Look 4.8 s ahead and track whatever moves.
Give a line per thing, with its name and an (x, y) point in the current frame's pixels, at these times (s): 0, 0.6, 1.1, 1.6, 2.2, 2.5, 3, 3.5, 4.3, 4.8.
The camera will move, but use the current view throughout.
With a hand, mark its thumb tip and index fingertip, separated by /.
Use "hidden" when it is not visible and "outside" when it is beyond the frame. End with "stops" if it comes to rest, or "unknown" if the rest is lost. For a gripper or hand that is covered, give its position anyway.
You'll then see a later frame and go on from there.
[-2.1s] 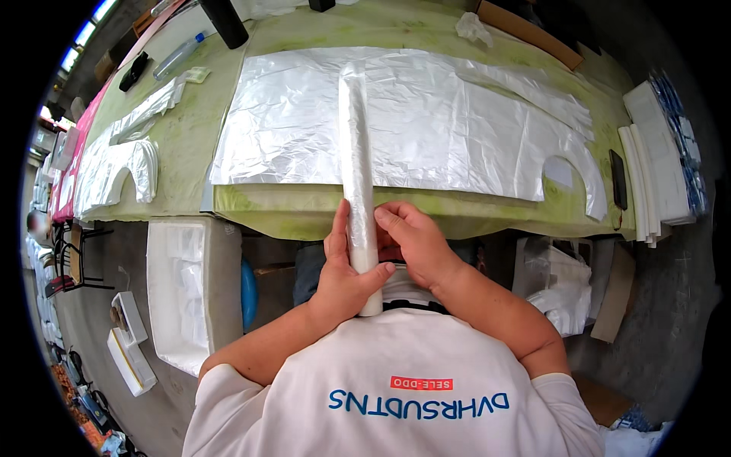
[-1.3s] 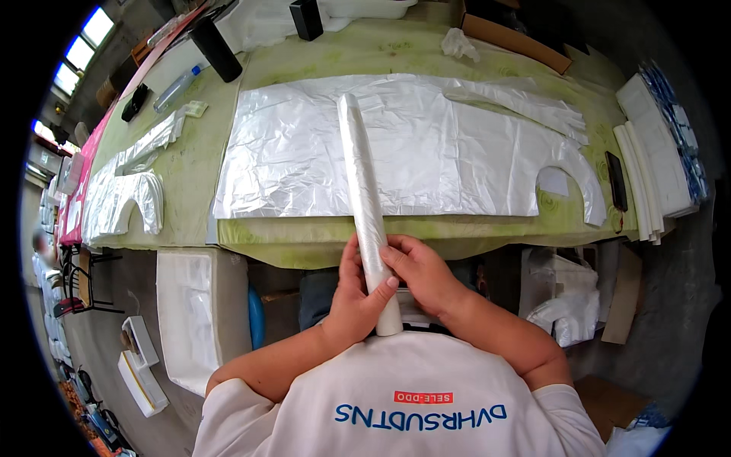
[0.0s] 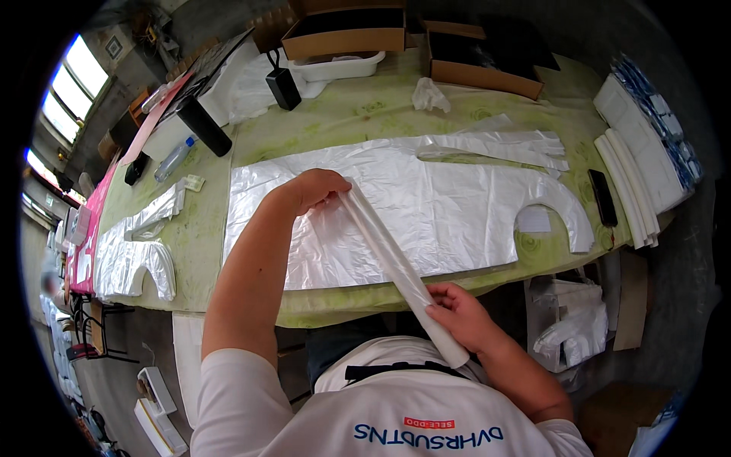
white rolling tube: (402, 272) (400, 273) (398, 272) (442, 314) (479, 333) (406, 237) (399, 170) (408, 173) stops
thin white plastic apron: (388, 254) (390, 258) (387, 257) (387, 249) (366, 247) (366, 256) (369, 259) (371, 273) (365, 245) (380, 276)
left hand: (348, 186)/(346, 192) (346, 186)/(338, 198) (344, 184)/(340, 192) (345, 190)/(340, 184) (354, 212)/(344, 176) (363, 314)/(382, 265) (369, 307)/(391, 272) (372, 299)/(378, 263) (387, 279)/(369, 229) (358, 298)/(385, 268)
right hand: (425, 311)/(425, 291) (424, 317)/(423, 300) (421, 317)/(420, 299) (477, 385)/(477, 354) (509, 390)/(515, 359) (476, 275)/(474, 241) (432, 226)/(422, 192) (389, 280)/(388, 270) (377, 246)/(384, 235) (403, 290)/(398, 274)

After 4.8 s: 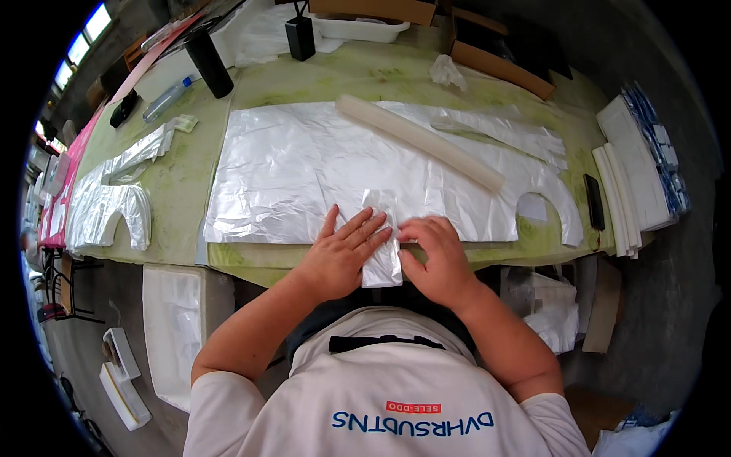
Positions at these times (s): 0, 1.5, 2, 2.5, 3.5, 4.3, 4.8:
thin white plastic apron: (382, 238) (375, 210) (372, 286) (374, 294) (188, 331) (173, 323) (182, 317)
left hand: (353, 259)/(387, 231) (381, 270)/(372, 228) (375, 281)/(384, 271) (358, 301)/(358, 296) (180, 331)/(180, 327) (165, 322)/(166, 316) (179, 317)/(177, 308)
right hand: (405, 254)/(404, 237) (389, 220)/(391, 194) (383, 293)/(382, 264) (386, 281)/(389, 270) (370, 294)/(367, 286) (366, 295)/(363, 289) (364, 296)/(361, 289)

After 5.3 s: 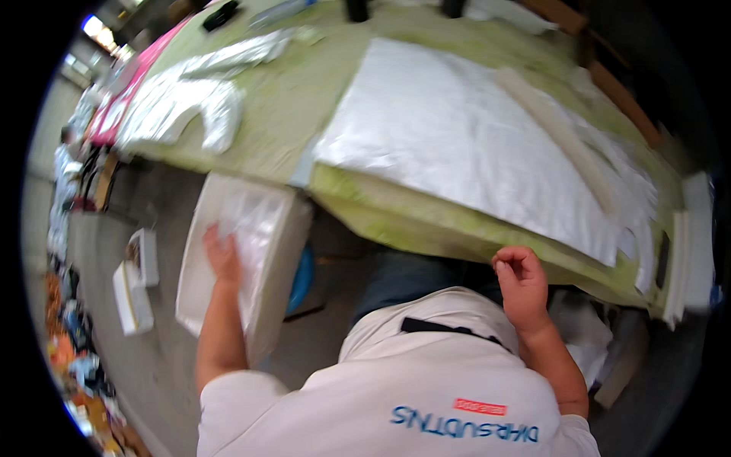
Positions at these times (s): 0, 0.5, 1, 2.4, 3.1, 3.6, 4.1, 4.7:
white rolling tube: (562, 137) (564, 150) (568, 203) stops
thin white plastic apron: (503, 149) (503, 149) (503, 149) (578, 210) (534, 158) (517, 143) (517, 138) (508, 148)
left hand: (229, 236)/(215, 223) (336, 180)/(335, 145) (591, 254)/(611, 230) (623, 194)/(608, 177) (409, 95)/(404, 86) (510, 194)/(535, 171) (544, 192)/(537, 185) (454, 154)/(463, 120)
right hand: (500, 262)/(502, 251) (593, 230)/(601, 208) (540, 286)/(558, 257) (598, 215)/(611, 190) (632, 221)/(645, 225) (573, 260)/(589, 243) (550, 225)/(567, 206) (570, 223)/(585, 213)

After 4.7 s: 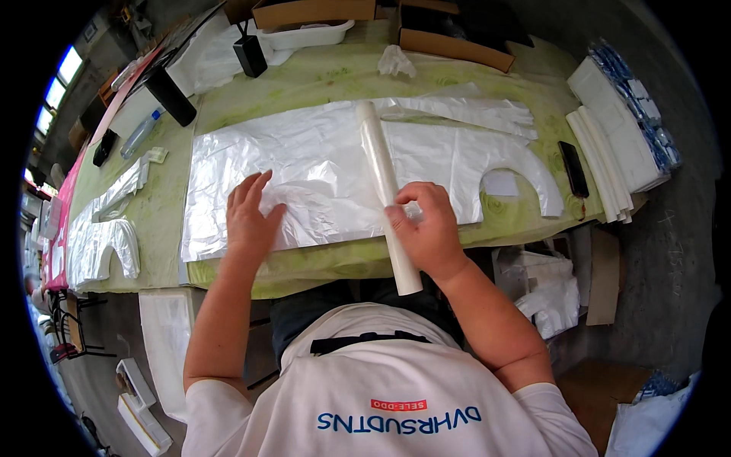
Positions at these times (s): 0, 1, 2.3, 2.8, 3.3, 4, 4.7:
white rolling tube: (388, 197) (377, 194) (335, 202) (342, 199) (355, 199) (342, 200) (325, 203)
thin white plastic apron: (314, 177) (301, 175) (302, 166) (312, 168) (311, 170) (300, 171) (282, 170)
left hand: (276, 207)/(267, 178) (360, 195)/(353, 153) (336, 208)/(337, 172) (345, 207)/(340, 174) (365, 208)/(353, 170) (352, 210)/(345, 195) (338, 193)/(348, 185)
right hand: (391, 213)/(400, 196) (369, 259)/(368, 234) (356, 138)/(361, 116) (547, 134)/(553, 129) (398, 148)/(408, 123) (355, 155)/(361, 121) (306, 231)/(295, 220)

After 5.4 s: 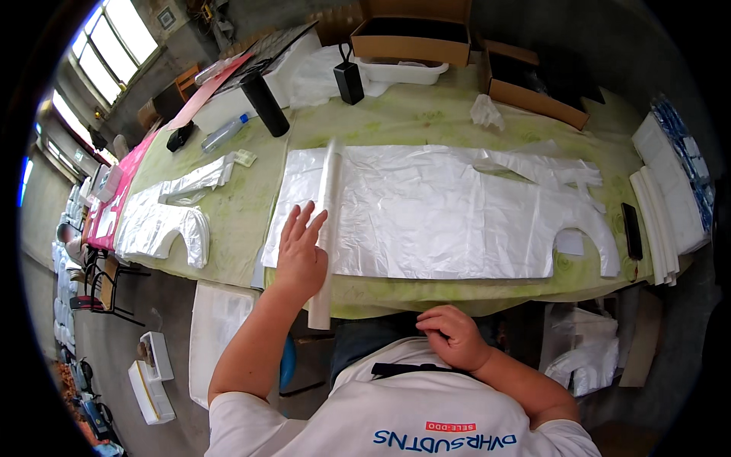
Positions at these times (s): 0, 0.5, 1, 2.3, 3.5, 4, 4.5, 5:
white rolling tube: (324, 232) (310, 230) (272, 226) (394, 273) (450, 284) (447, 281) (507, 375) (513, 281)
thin white plastic apron: (326, 211) (312, 210) (274, 209) (390, 254) (436, 256) (436, 253) (431, 247) (431, 241)
left hand: (318, 252)/(326, 219) (325, 265)/(310, 229) (296, 260)/(269, 224) (405, 327)/(378, 286) (391, 198)/(392, 184) (398, 186)/(403, 179) (400, 184)/(398, 176) (426, 312)/(449, 255)
right hand: (429, 334)/(420, 329) (425, 334)/(418, 329) (424, 335)/(417, 330) (401, 297)/(395, 298) (473, 314)/(463, 309) (462, 323)/(466, 304) (524, 419)/(528, 400) (545, 338)/(554, 308)

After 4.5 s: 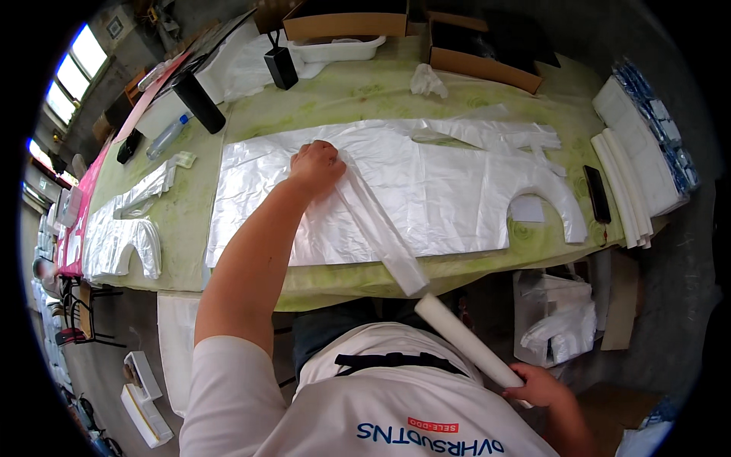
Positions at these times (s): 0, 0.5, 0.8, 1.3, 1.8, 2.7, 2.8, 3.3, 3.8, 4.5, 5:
white rolling tube: (475, 352) (466, 255) (408, 186) (427, 156) stops
thin white plastic apron: (377, 226) (371, 221) (371, 236) (382, 235) (369, 206) (382, 232) (387, 236) (395, 242) (397, 228) (396, 238) (405, 226)
left hand: (337, 165)/(336, 156) (375, 296)/(392, 234) (370, 290)/(394, 247) (374, 282)/(405, 261) (363, 243)/(338, 197) (378, 264)/(392, 219) (372, 273)/(398, 233) (374, 250)/(387, 234) (383, 240)/(388, 216) (380, 239)/(378, 225) (395, 235)/(400, 205)
right hand: (500, 397)/(502, 376) (509, 313)/(516, 280) (464, 211)/(463, 180) (424, 254)/(412, 221) (383, 215)/(388, 215) (394, 249)/(398, 230) (402, 257)/(405, 240) (415, 256)/(412, 242) (413, 245)/(417, 239) (416, 249)/(423, 244) (419, 239)/(426, 239)

